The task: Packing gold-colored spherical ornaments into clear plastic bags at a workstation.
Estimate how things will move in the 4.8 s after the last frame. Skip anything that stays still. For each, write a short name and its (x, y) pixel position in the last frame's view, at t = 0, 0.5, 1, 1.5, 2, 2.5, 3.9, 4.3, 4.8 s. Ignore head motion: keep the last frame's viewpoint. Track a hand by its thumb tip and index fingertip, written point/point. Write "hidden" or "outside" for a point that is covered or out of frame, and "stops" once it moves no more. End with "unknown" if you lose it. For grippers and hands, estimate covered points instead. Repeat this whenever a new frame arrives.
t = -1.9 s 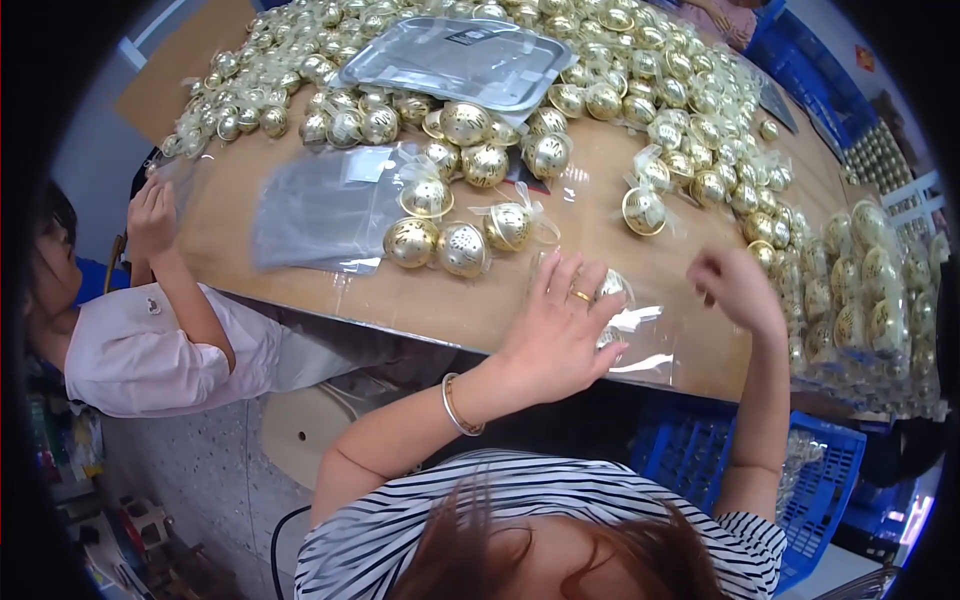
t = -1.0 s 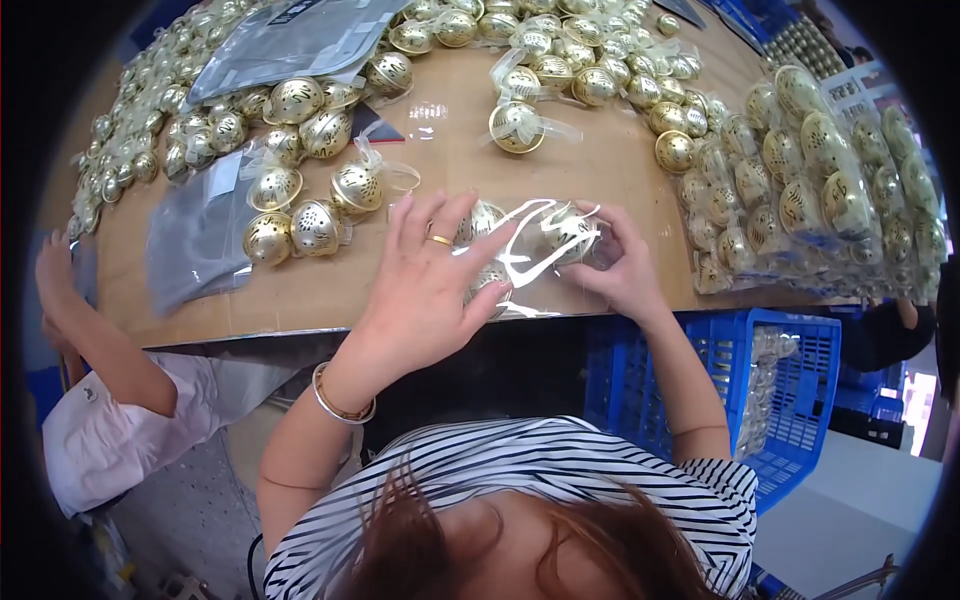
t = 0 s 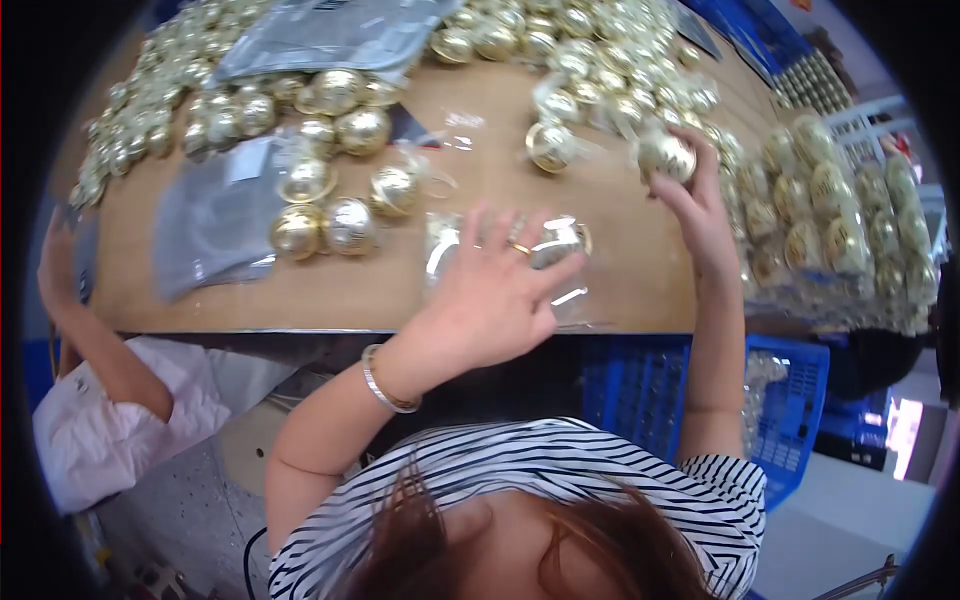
clear plastic bag of gold ornaments: (507, 270) (524, 274) (523, 266) (598, 249) (558, 251) (542, 253) (556, 261) (555, 263) (575, 264)
gold ball ornament: (558, 244) (573, 245) (577, 239) (653, 270) (617, 241) (600, 241) (600, 273) (601, 275) (623, 277)
gold ball ornament: (666, 157) (587, 288) (577, 284) (572, 231) (521, 204) (502, 212) (518, 250) (518, 254) (534, 251)
left hand: (542, 300)/(587, 257) (543, 293)/(572, 244) (576, 310)/(583, 262) (590, 286)/(599, 171) (543, 241)/(526, 140) (519, 251)/(503, 147) (535, 243)/(537, 207) (537, 250)/(542, 211) (562, 261)/(562, 219)
right hand: (637, 188)/(649, 134) (595, 320)/(591, 259) (599, 315)/(594, 292) (663, 290)/(669, 258) (734, 237)/(770, 223) (677, 247)/(674, 228) (589, 233)/(597, 229) (604, 246)/(603, 236) (601, 272)/(608, 231)

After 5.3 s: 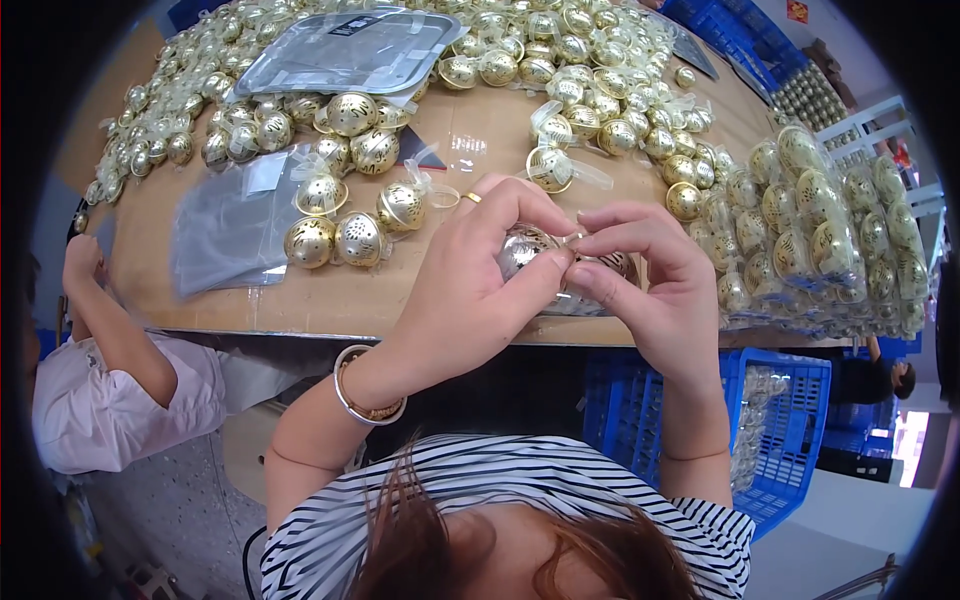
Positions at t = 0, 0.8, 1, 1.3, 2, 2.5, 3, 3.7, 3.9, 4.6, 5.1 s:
clear plastic bag of gold ornaments: (567, 270) (560, 290) (565, 287) (573, 274) (579, 273) (575, 274) (576, 281) (552, 265) (863, 256) (841, 192) (857, 207)
gold ball ornament: (603, 270) (598, 280) (598, 283) (598, 263) (598, 269) (594, 287) (591, 290) (560, 262) hidden hidden hidden
gold ball ornament: (528, 258) (523, 271) (523, 274) (524, 253) (527, 260) (521, 276) (523, 276) (490, 233) hidden hidden hidden
left hand: (554, 261)/(558, 235) (541, 298)/(554, 235) (552, 329)/(556, 250) (537, 314)/(544, 258) (526, 219)/(530, 209) (512, 217)/(530, 215) (517, 214)/(535, 211) (446, 191)/(477, 173) (437, 212)/(460, 187) (453, 223)/(472, 211) (360, 9)/(286, 40)
right hand: (575, 283)/(581, 252) (583, 317)/(590, 261) (568, 351)/(595, 256) (567, 316)/(570, 277) (697, 204)/(669, 175) (591, 230)/(566, 224) (572, 217)/(558, 227) (541, 328)/(569, 248) (747, 291)/(813, 266) (812, 221)/(835, 182) (682, 178)/(699, 143)

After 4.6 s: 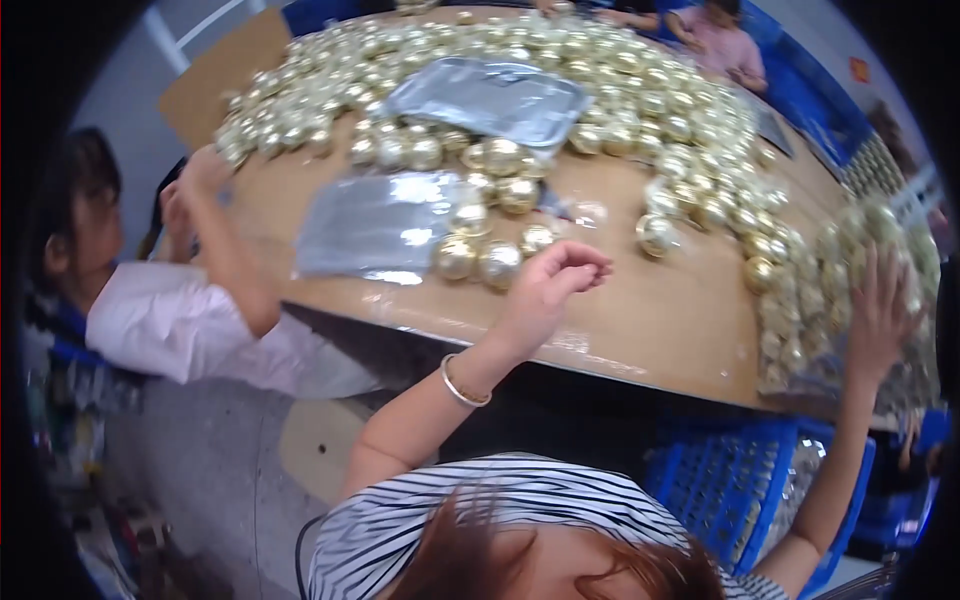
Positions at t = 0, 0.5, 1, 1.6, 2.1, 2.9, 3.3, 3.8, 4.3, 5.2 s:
clear plastic bag: hidden (482, 94) (540, 59) (633, 366) (654, 357) (664, 346) (653, 342) stops
gold ball ornament: (655, 235) (655, 235) (655, 235) (743, 283) (737, 367) (615, 315) (618, 298) (618, 297) (619, 295) hidden
gold ball ornament: (761, 274) (761, 274) (761, 274) (761, 274) (761, 274) (761, 274) (761, 274) (747, 256) (715, 355) (603, 323)
left hand: (582, 265)/(596, 258) (498, 64)/(425, 75) (550, 63)/(522, 48) (578, 381)/(633, 298) (601, 383)/(637, 278) (629, 355)/(625, 262) (615, 321)/(622, 257) (618, 321)/(628, 264) (614, 314)/(622, 260) (621, 344)/(623, 267)
right hand: (858, 286)/(876, 247) (755, 248)/(768, 219) (672, 248)/(690, 210) (723, 286)/(745, 266) (728, 380)/(726, 355) (610, 327)/(616, 305) (688, 332)/(681, 326) (737, 272)/(738, 253) (700, 380)/(727, 342) (706, 324)/(709, 325)

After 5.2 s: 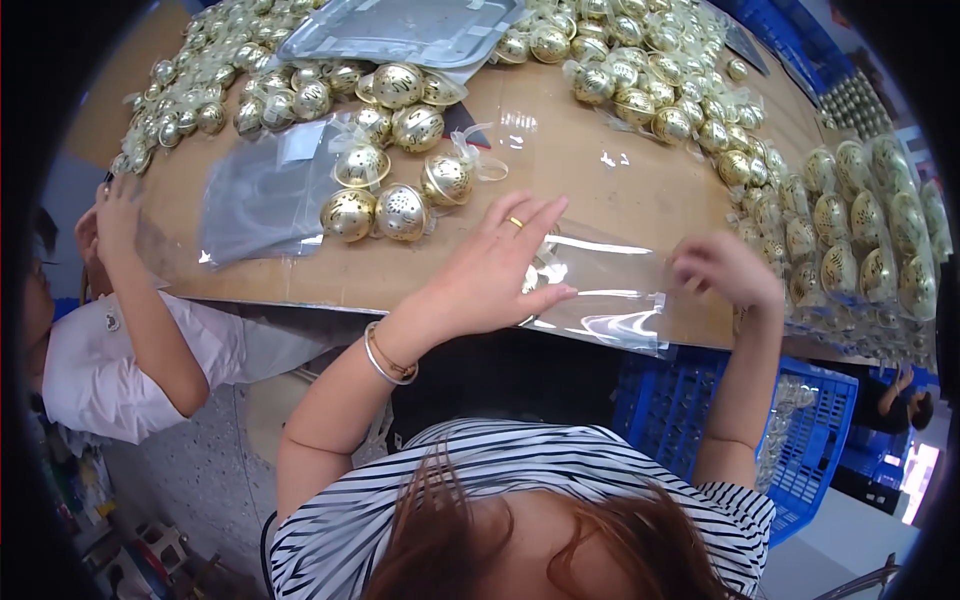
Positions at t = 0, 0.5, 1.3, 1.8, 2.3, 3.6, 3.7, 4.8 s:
gold ball ornament: (447, 180) (440, 187) (673, 314) (578, 292) (570, 263) hidden hidden hidden
gold ball ornament: (401, 211) (401, 211) (401, 211) (401, 211) (401, 211) (455, 180) (501, 166) hidden
left hand: (566, 293)/(561, 199) (570, 303)/(570, 227) (556, 286)/(557, 211) (564, 294)/(571, 221) (562, 296)/(587, 230) (573, 334)/(592, 267) (575, 331)/(594, 266) (600, 320)/(601, 249)
right hand: (673, 261)/(676, 260) (460, 199)/(414, 174) (668, 343)/(681, 290) (588, 327)/(573, 262) (578, 280)/(593, 257) (466, 210)/(442, 150) (512, 206)/(496, 139) (631, 315)/(635, 300)

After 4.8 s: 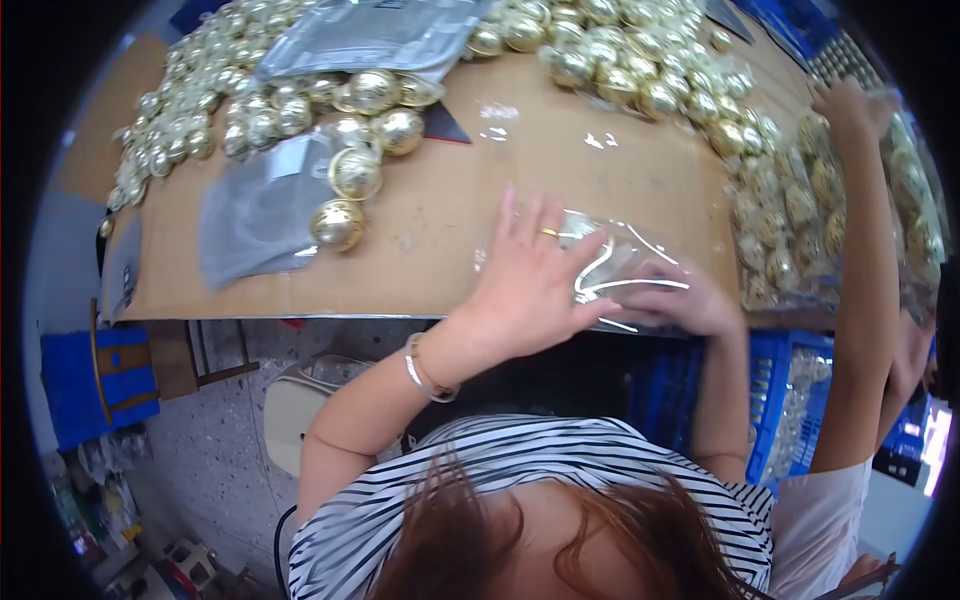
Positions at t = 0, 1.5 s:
left hand: (604, 307)/(601, 234) (567, 296)/(568, 211)
right hand: (637, 299)/(640, 283) (658, 318)/(675, 271)

